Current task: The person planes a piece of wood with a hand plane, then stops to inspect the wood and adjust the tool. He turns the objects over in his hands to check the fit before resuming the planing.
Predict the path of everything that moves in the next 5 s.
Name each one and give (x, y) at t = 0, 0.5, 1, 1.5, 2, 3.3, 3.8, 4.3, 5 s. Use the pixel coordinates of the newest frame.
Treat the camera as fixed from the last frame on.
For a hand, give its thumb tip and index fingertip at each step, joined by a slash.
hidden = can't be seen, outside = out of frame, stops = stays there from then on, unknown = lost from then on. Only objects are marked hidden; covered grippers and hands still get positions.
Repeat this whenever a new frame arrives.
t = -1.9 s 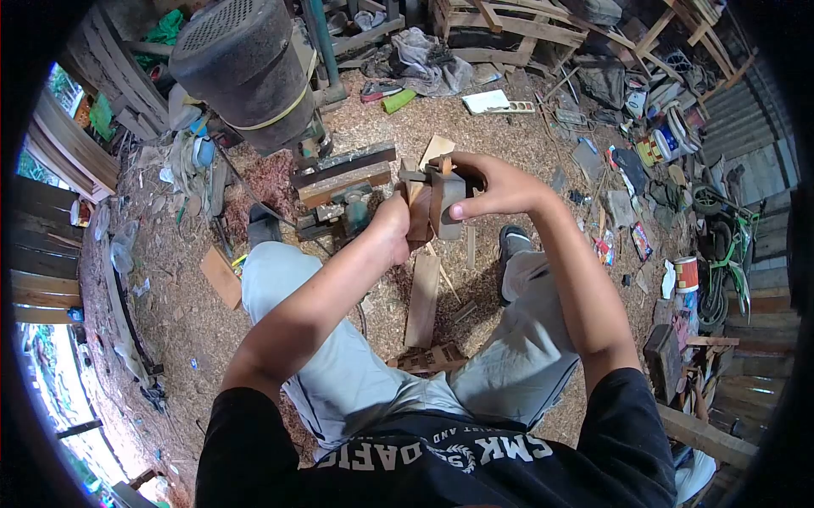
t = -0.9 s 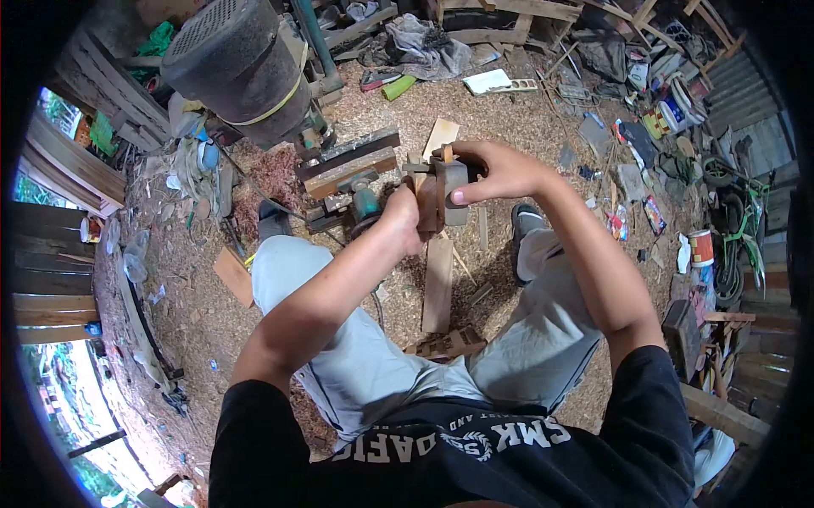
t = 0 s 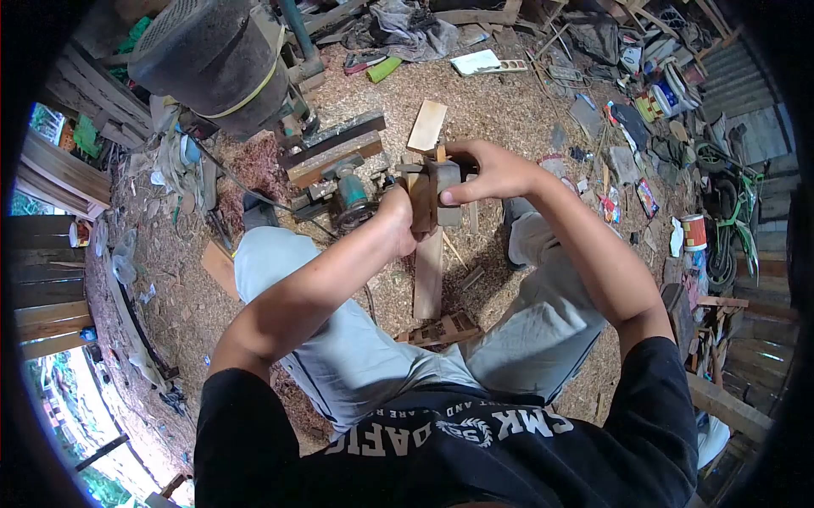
light wooden block: (420, 202) (422, 202) (427, 204) (427, 205) (435, 243) (439, 259) stops
dark wooden plane-like tool with crossbar: (444, 192) (446, 193) (451, 194) (452, 197) (463, 240) (456, 293) (454, 287) stops
left hand: (418, 179)/(440, 185) (417, 181)/(438, 185) (423, 183)/(442, 189) (428, 178)/(444, 188) (427, 222)/(450, 230) (429, 272)/(443, 273) (427, 270)/(444, 267) (428, 272)/(442, 271) (425, 259)/(438, 260)
right hand: (443, 202)/(440, 170) (444, 200)/(441, 164) (444, 200)/(443, 175) (443, 204)/(442, 170) (428, 215)/(445, 205) (433, 282)/(463, 270) (431, 275)/(463, 263) stops

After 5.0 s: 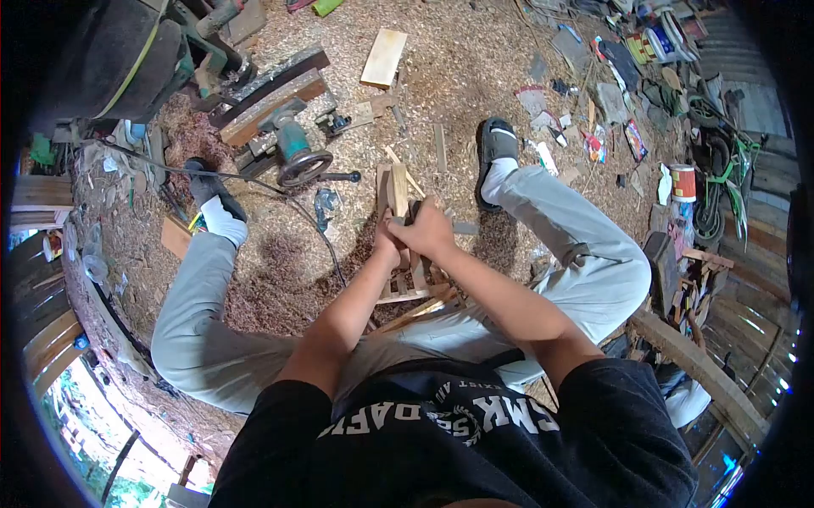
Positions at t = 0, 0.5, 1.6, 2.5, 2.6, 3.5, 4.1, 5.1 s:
dark wooden plane-like tool with crossbar: (416, 236) (414, 234) (414, 228) (416, 229) (415, 229) (415, 218) (411, 219) (410, 213)
left hand: (386, 207)/(402, 207) (378, 206)/(397, 206) (370, 204)/(382, 211) (373, 214)/(381, 221) (373, 214)/(383, 218) (384, 212)/(389, 214) (380, 214)/(386, 217) (379, 211)/(386, 207)
right hand: (392, 225)/(426, 212) (382, 220)/(423, 208) (385, 212)/(423, 200) (389, 215)/(425, 205) (388, 216)/(426, 206) (389, 205)/(423, 195) (388, 205)/(423, 197) (388, 195)/(424, 183)

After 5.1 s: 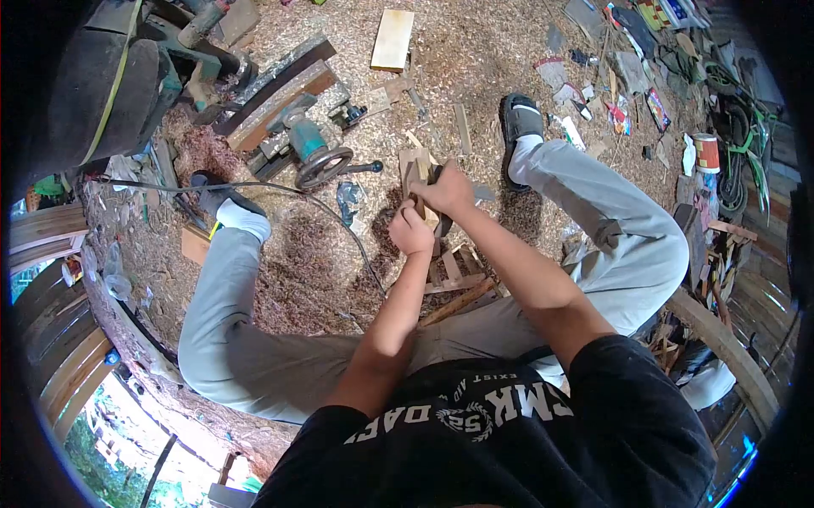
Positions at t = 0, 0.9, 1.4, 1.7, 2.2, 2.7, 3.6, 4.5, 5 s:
light wooden block: (421, 190) (422, 194) (420, 186) (416, 190) (418, 192) (416, 181) (421, 184) (414, 174) (407, 123)
dark wooden plane-like tool with crossbar: (439, 203) (435, 177) (437, 192) (432, 182) (429, 169) (433, 191) (436, 193) (431, 197) (445, 171)
left hand: (407, 204)/(413, 198) (403, 207)/(411, 196) (399, 204)/(407, 198) (400, 202)/(407, 195) (400, 202)/(411, 193) (398, 198)/(406, 198) (400, 202)/(406, 196) (394, 185)/(405, 179) (391, 143)/(401, 128)
right hand: (415, 186)/(451, 170) (410, 178)/(444, 168) (409, 184)/(447, 168) (408, 173)/(441, 163) (403, 170)/(438, 152) (403, 185)/(440, 169) (407, 184)/(444, 165) (404, 190)/(444, 169) (414, 186)/(454, 136)

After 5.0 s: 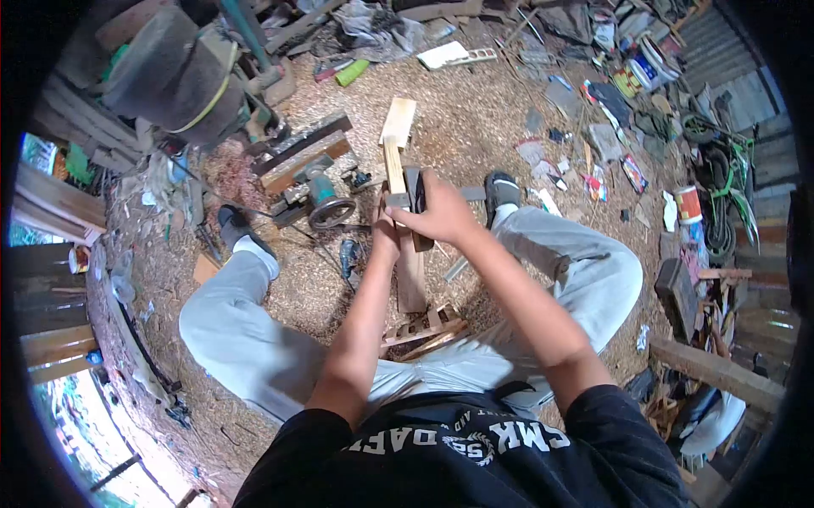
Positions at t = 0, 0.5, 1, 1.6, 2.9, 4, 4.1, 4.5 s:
light wooden block: (396, 178) (347, 128) (280, 115) (263, 126) (274, 138) (315, 143) (318, 144) (302, 144)
dark wooden plane-like tool with crossbar: (417, 208) (399, 157) (329, 133) (318, 157) (301, 169) (369, 72) stops
left hand: (384, 196)/(394, 188) (325, 136)/(374, 125) (254, 130)/(318, 99) (229, 139)/(295, 116) (244, 142)/(302, 122) (291, 137)/(322, 139) (294, 137)/(326, 140) (279, 141)/(317, 143)
right hand: (393, 214)/(427, 186) (383, 226)/(405, 102) (333, 201)/(337, 71) (340, 145)/(324, 55) (336, 166)/(313, 140) (381, 76)/(392, 88) (384, 78)/(393, 87) (392, 77)/(392, 73)

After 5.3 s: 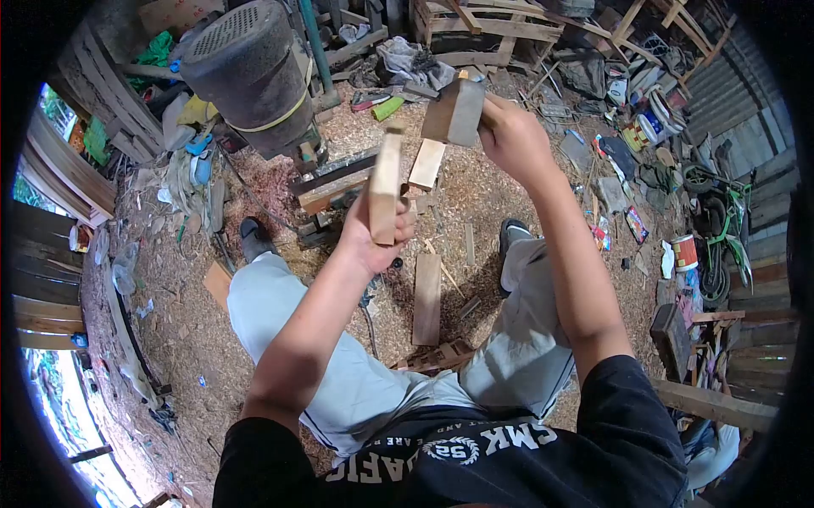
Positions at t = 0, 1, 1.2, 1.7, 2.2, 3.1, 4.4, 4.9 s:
light wooden block: (385, 188) (382, 201) (427, 195) (404, 199) (414, 196) (402, 197) (413, 201) (413, 203)
dark wooden plane-like tool with crossbar: (454, 113) (470, 129) (471, 133) (478, 132) (453, 151) (435, 151) (440, 168) (435, 164)
left hand: (375, 183)/(395, 194) (366, 188)/(390, 202) (402, 183)/(430, 204) (382, 190)/(407, 203) (386, 186)/(423, 204) (373, 180)/(420, 194) (387, 180)/(430, 203) (394, 181)/(424, 195)
right hand: (476, 120)/(468, 103) (493, 129)/(488, 115) (496, 136)/(489, 118) (504, 128)/(494, 107) (482, 150)/(466, 125) (454, 147)/(456, 137) (463, 158)/(452, 132) (455, 164)/(444, 131)

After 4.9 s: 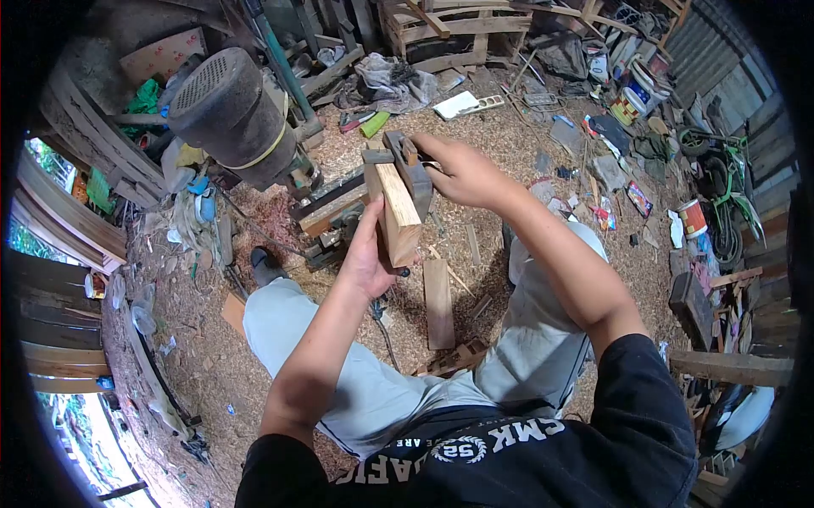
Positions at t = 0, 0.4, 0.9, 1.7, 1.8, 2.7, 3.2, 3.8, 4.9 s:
light wooden block: (394, 212) (393, 194) (387, 187) (437, 300) (439, 301) (438, 290) (437, 287) (436, 284) (439, 296)
dark wooden plane-like tool with crossbar: (411, 173) (409, 164) (424, 169) (446, 285) (444, 286) (451, 299) (451, 297) (450, 296) (447, 284)
left hand: (374, 195)/(405, 203) (385, 201)/(404, 200) (383, 192)/(373, 175) (430, 295)/(447, 299) (429, 299)/(446, 302) (435, 294)/(455, 297) stops
right hand: (429, 170)/(414, 140) (417, 161)/(411, 135) (396, 178)/(433, 126) (429, 284)/(453, 270) (426, 282)/(451, 267) (431, 295)/(452, 284) (431, 296)/(454, 281) (431, 294)/(456, 280) (429, 281)/(452, 273)

